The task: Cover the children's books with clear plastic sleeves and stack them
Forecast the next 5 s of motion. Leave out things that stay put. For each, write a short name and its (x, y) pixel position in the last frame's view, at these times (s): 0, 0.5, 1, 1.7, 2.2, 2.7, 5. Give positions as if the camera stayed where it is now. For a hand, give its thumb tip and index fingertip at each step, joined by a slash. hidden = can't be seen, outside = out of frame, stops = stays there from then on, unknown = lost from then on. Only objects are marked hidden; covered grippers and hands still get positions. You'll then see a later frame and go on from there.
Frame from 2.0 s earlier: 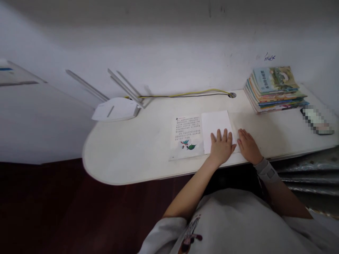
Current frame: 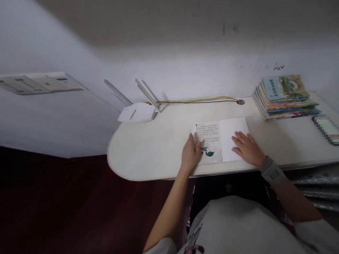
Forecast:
green children's book: (220, 141) (227, 142) (228, 141) (229, 141) (231, 141) (231, 141) (233, 138)
clear plastic book sleeve: (221, 142) (225, 142) (227, 142) (227, 142) (227, 142) (228, 142) hidden
left hand: (199, 142)/(192, 133) (200, 142)/(195, 135) (202, 143)/(201, 139) (203, 145)/(201, 140) (205, 146)/(202, 140) (196, 143)/(194, 142) unknown
right hand: (235, 147)/(233, 138) (237, 151)/(235, 138) (234, 149)/(234, 137) (231, 151)/(232, 138) (235, 151)/(234, 137) (235, 150)/(234, 137) (210, 143)/(206, 129)

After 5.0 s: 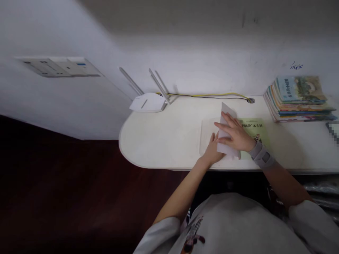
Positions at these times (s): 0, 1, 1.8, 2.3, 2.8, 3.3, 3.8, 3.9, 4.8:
right hand: (218, 139)/(215, 124) (223, 134)/(218, 125) (227, 125)/(228, 119) (226, 126)/(229, 121) (225, 123)/(225, 116) (231, 139)/(230, 125) (232, 137)/(230, 124) (232, 137)/(230, 126) (224, 141)/(224, 129)

